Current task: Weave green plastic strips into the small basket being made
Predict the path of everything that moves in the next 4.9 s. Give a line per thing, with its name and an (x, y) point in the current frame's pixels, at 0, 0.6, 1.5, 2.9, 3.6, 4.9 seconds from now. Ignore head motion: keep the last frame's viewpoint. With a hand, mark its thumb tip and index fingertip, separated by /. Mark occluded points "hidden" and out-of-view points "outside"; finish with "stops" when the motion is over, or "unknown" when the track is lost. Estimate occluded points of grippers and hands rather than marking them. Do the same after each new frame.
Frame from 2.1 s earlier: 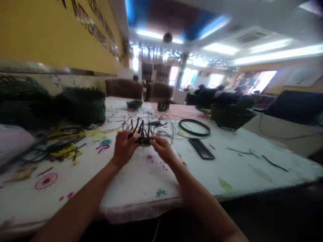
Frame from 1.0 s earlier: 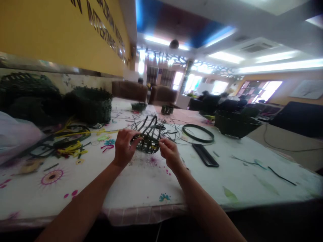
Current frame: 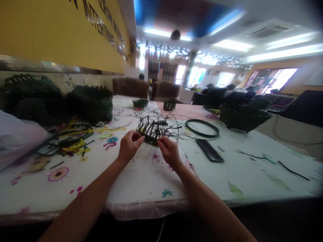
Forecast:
left hand: (144, 137)/(140, 137) (140, 136)/(140, 137) (139, 134)/(141, 134) (140, 131)/(141, 139) (139, 134)/(137, 136) (139, 136)/(143, 137)
right hand: (158, 142)/(158, 145) (161, 139)/(162, 142) (163, 137)/(164, 141) (163, 139)/(161, 143) (159, 142)/(158, 146) (160, 139)/(162, 146)

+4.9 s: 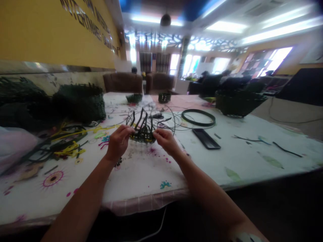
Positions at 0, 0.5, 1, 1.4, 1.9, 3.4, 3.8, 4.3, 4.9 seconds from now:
left hand: (131, 132)/(136, 133) (131, 132)/(132, 133) (130, 130)/(129, 132) (132, 131)/(132, 131) (134, 133)/(133, 128) (133, 132)/(133, 132) (130, 131)/(130, 131) (131, 133)/(132, 133) (131, 134)/(130, 135)
right hand: (153, 133)/(156, 139) (154, 132)/(157, 139) (156, 131)/(160, 138) (157, 130)/(161, 138) (157, 131)/(160, 138) (157, 130)/(161, 138) (158, 129)/(163, 138) (158, 130)/(161, 139) (156, 132)/(158, 140)

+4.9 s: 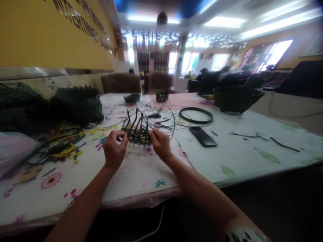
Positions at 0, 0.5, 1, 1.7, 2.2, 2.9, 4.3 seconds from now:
left hand: (126, 135)/(125, 136) (125, 135)/(125, 132) (123, 136)/(125, 135) (123, 137)/(123, 139) (126, 141)/(123, 139) (119, 139)/(119, 144) (118, 138)/(116, 138)

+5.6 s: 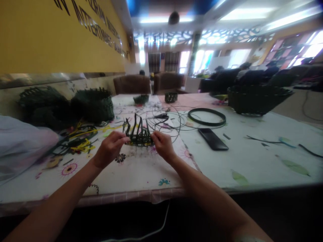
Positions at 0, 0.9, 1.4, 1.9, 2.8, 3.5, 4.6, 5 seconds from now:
left hand: (125, 142)/(130, 142) (126, 140)/(124, 142) (125, 140)/(122, 147) (124, 140)/(124, 140) (125, 140)/(125, 142) (124, 141)/(125, 142) (126, 143)/(123, 146) (127, 139)/(124, 141)

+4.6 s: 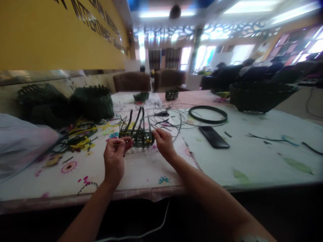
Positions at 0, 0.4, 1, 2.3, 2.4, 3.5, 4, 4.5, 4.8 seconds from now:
left hand: (125, 141)/(122, 144) (126, 137)/(123, 139) (131, 150)/(136, 145) (125, 135)/(123, 139) (125, 135)/(123, 139) (126, 136)/(124, 139) (127, 134)/(126, 135) (127, 128)/(125, 124) (135, 139)/(133, 138)

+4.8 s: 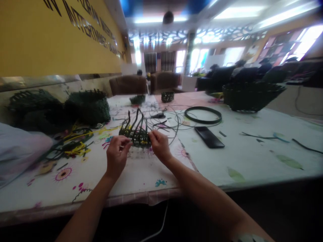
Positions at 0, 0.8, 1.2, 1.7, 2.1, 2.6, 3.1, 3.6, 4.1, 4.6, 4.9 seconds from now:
small unfinished green woven basket: (135, 136) (134, 137) (134, 138) (135, 137) (134, 137) (135, 138) (136, 137) (136, 137) (134, 137) (144, 128) (144, 127)
left hand: (130, 143)/(128, 141) (122, 142)/(121, 145) (128, 143)/(125, 147) (136, 150)/(134, 153) (111, 137)/(119, 136) (127, 132)/(128, 130) (127, 132)/(126, 133) (131, 144)/(129, 147) (129, 149)/(129, 152) (97, 135)/(94, 134) (130, 128)/(129, 125)
right hand: (150, 132)/(155, 141) (148, 133)/(154, 141) (148, 134)/(152, 142) (150, 133)/(154, 141) (149, 133)/(154, 141) (148, 133)/(153, 141) (149, 133)/(154, 141) (150, 132)/(156, 141) (149, 133)/(153, 141) (160, 123)/(163, 132) (161, 122)/(163, 130)

